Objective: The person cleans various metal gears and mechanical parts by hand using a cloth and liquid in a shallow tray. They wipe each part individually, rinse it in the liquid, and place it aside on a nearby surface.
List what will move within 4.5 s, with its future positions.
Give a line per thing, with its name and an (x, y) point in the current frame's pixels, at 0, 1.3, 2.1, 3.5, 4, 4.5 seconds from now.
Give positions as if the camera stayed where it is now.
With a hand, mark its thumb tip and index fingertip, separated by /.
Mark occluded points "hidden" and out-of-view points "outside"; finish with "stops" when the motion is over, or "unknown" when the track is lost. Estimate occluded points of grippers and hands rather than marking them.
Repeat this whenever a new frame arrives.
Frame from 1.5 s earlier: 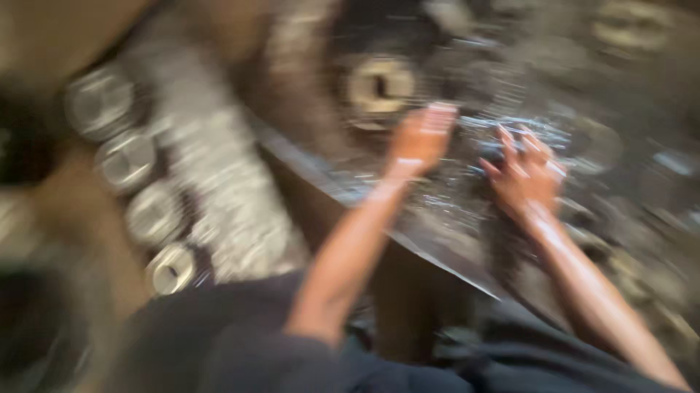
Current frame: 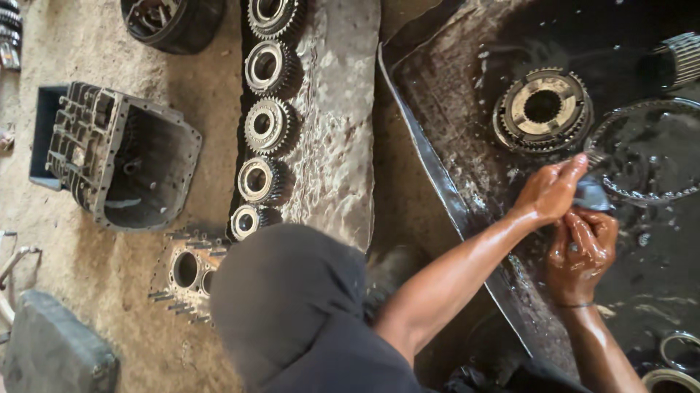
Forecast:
blue cleaning cloth: (591, 196) (584, 213) (596, 182) (573, 236) (586, 247) (541, 241)
large flat gear with splined bore: (593, 166) (543, 195) (516, 197) (529, 197) (547, 219) (543, 209)
left hand: (579, 161)/(583, 165) (550, 179)/(550, 189) (572, 174)/(566, 186) (570, 168)/(569, 185) (572, 193)/(587, 183) (577, 180)/(574, 201)
right hand: (567, 224)/(567, 219) (586, 227)/(588, 222) (600, 207)/(608, 192) (593, 257)/(605, 234) (622, 229)/(620, 223) (553, 258)/(555, 244)

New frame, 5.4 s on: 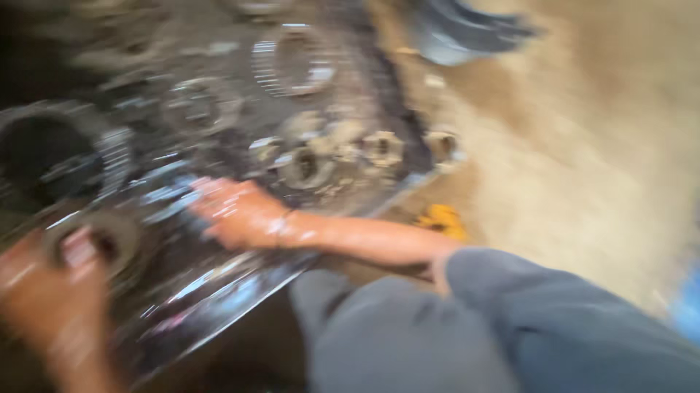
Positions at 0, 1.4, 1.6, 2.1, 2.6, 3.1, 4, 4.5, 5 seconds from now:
blue cleaning cloth: (170, 196) (184, 221) (184, 221) (184, 221) (133, 195) (159, 227) (159, 236) (164, 252) (167, 207)
large flat gear with splined bore: (93, 251) (87, 245) (86, 269) stops
small thick helical gear: (442, 145) (469, 111) (396, 110) (111, 273) (161, 267) (166, 258) stops
left hand: (86, 259)/(51, 265) (84, 240)/(61, 237) (176, 235)/(142, 204) (42, 306)/(80, 284) (98, 288)/(138, 277) (105, 283)/(143, 272) (101, 286)/(134, 271) stops
right hand: (214, 239)/(194, 207) (486, 105)/(479, 113) (414, 108)/(394, 118) (147, 252)/(128, 230) (168, 220)/(128, 209) (167, 235)/(146, 223) (182, 240)/(154, 238) (172, 254)/(165, 244) (184, 220)/(159, 199)

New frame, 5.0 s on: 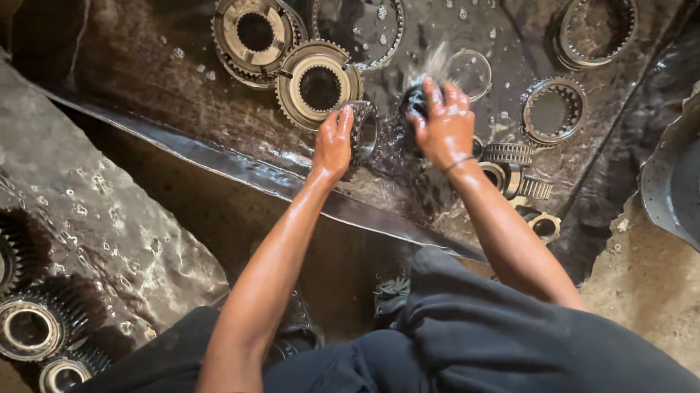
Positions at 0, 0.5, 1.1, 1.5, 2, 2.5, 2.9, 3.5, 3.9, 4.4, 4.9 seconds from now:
blue cleaning cloth: (413, 104) (368, 89) (400, 110) (375, 123) (377, 146) (386, 120) (395, 93) (412, 83) (410, 103) (360, 129) (367, 116)
small thick helical gear: (360, 131) (355, 131) (354, 134) (355, 118) (365, 124) (366, 121) (363, 123) (366, 134) (372, 140) hidden hidden
left hand: (347, 108)/(352, 117) (343, 105)/(356, 115) (330, 105)/(347, 118) (361, 108)/(352, 102) (373, 120)/(363, 103) (372, 121)/(362, 106) (370, 118)/(360, 106) (372, 126)/(368, 116) (368, 124)/(371, 119) (358, 125)/(367, 116) (361, 128)/(376, 127)
right hand: (414, 122)/(422, 94) (368, 140)/(362, 111) (418, 131)/(408, 112) (383, 156)/(376, 132) (379, 153)/(371, 135) (385, 168)/(372, 157) (420, 106)/(413, 89) (418, 121)/(417, 89) (409, 130)/(411, 109) (375, 148)/(378, 132) (357, 139)/(365, 132)

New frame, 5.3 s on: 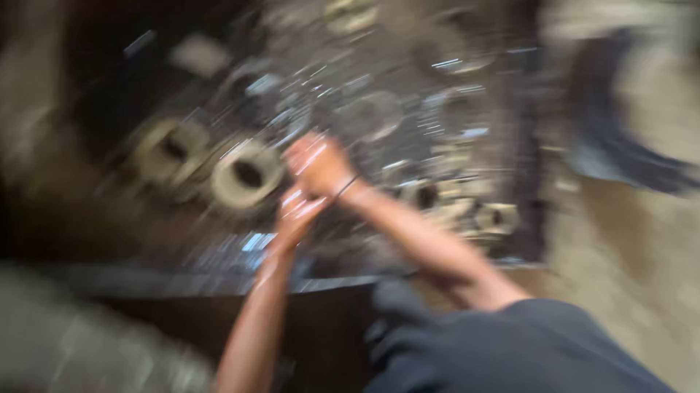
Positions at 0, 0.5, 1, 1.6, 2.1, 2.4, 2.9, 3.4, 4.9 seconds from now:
blue cleaning cloth: (282, 173) (285, 161) hidden hidden hidden (310, 133) (334, 156) (314, 154) (326, 144)
left hand: (322, 208)/(320, 187) (322, 190)/(311, 174) (323, 188)/(313, 178) (320, 204)/(302, 186) (308, 208)/(298, 196) (308, 208)/(294, 187) (313, 207)/(299, 192) (325, 200)/(313, 188) (318, 214)/(302, 198)
right hand: (291, 163)/(288, 156) (289, 162)/(288, 153) (299, 162)/(299, 156) (297, 144)/(305, 154) (284, 166)/(291, 165) (296, 134)/(305, 128) (330, 145)/(330, 135) (311, 138)/(315, 149) (339, 161)/(332, 137)

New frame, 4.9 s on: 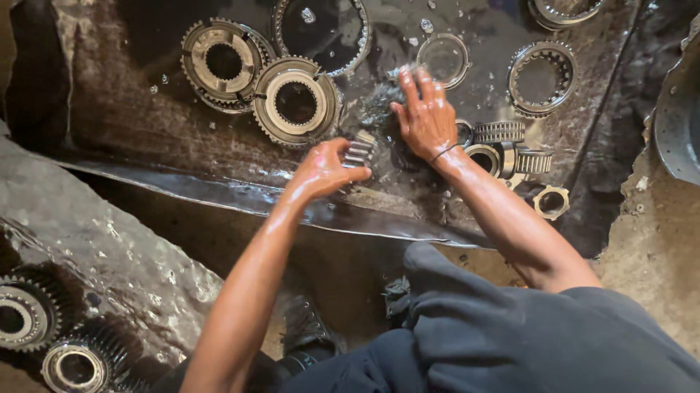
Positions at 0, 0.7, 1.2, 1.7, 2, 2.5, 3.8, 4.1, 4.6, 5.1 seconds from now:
blue cleaning cloth: (388, 96) (366, 115) (355, 120) (373, 117) (383, 123) (364, 109) (384, 115) (373, 120) (347, 97) (373, 176)
small thick helical gear: (358, 153) (362, 135) (360, 141) (358, 148) (357, 142) (362, 132) (364, 154) (359, 119) (352, 133) (344, 148)
left hand: (367, 172)/(353, 152) (357, 141)/(354, 130) (353, 143)/(359, 129) (340, 132)/(359, 151) (350, 139)/(365, 148) (356, 139)/(357, 134) (364, 152)/(360, 166) (362, 128)/(366, 122) (365, 133)/(367, 116) (311, 129)/(351, 136)
right hand: (399, 118)/(396, 89) (373, 98)/(365, 96) (368, 94)/(359, 94) (389, 129)/(381, 104) (396, 127)/(391, 113) (369, 103)/(368, 111) (394, 118)/(395, 114) (374, 135)/(377, 119) (368, 98)/(359, 88) (390, 171)/(377, 160)

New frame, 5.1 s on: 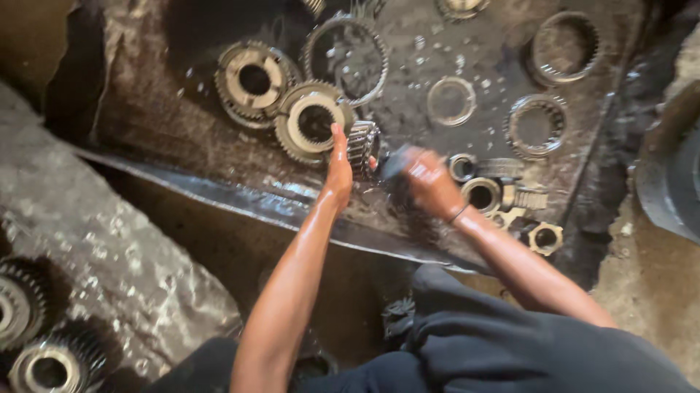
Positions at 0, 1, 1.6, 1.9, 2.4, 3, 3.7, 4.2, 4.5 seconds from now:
blue cleaning cloth: (398, 164) (360, 148) (431, 146) (446, 141) stops
small thick helical gear: (363, 150) hidden (385, 155) (388, 154) (387, 161) (420, 155) (403, 159) stops
left hand: (336, 129)/(370, 140) (372, 143)/(369, 171) (358, 127)/(364, 158) (364, 124)/(367, 160) (347, 117)/(366, 153) (389, 149)/(401, 139) (371, 142)/(399, 132) (372, 143)/(403, 138) (373, 142)/(407, 144)
right hand: (405, 174)/(395, 161) (370, 135)/(379, 142) (429, 143)/(438, 131) (427, 149)/(435, 133) (393, 175)/(397, 148) (420, 171)/(433, 146) (405, 200)/(408, 153) (414, 197)/(407, 154) (425, 177)/(415, 149)

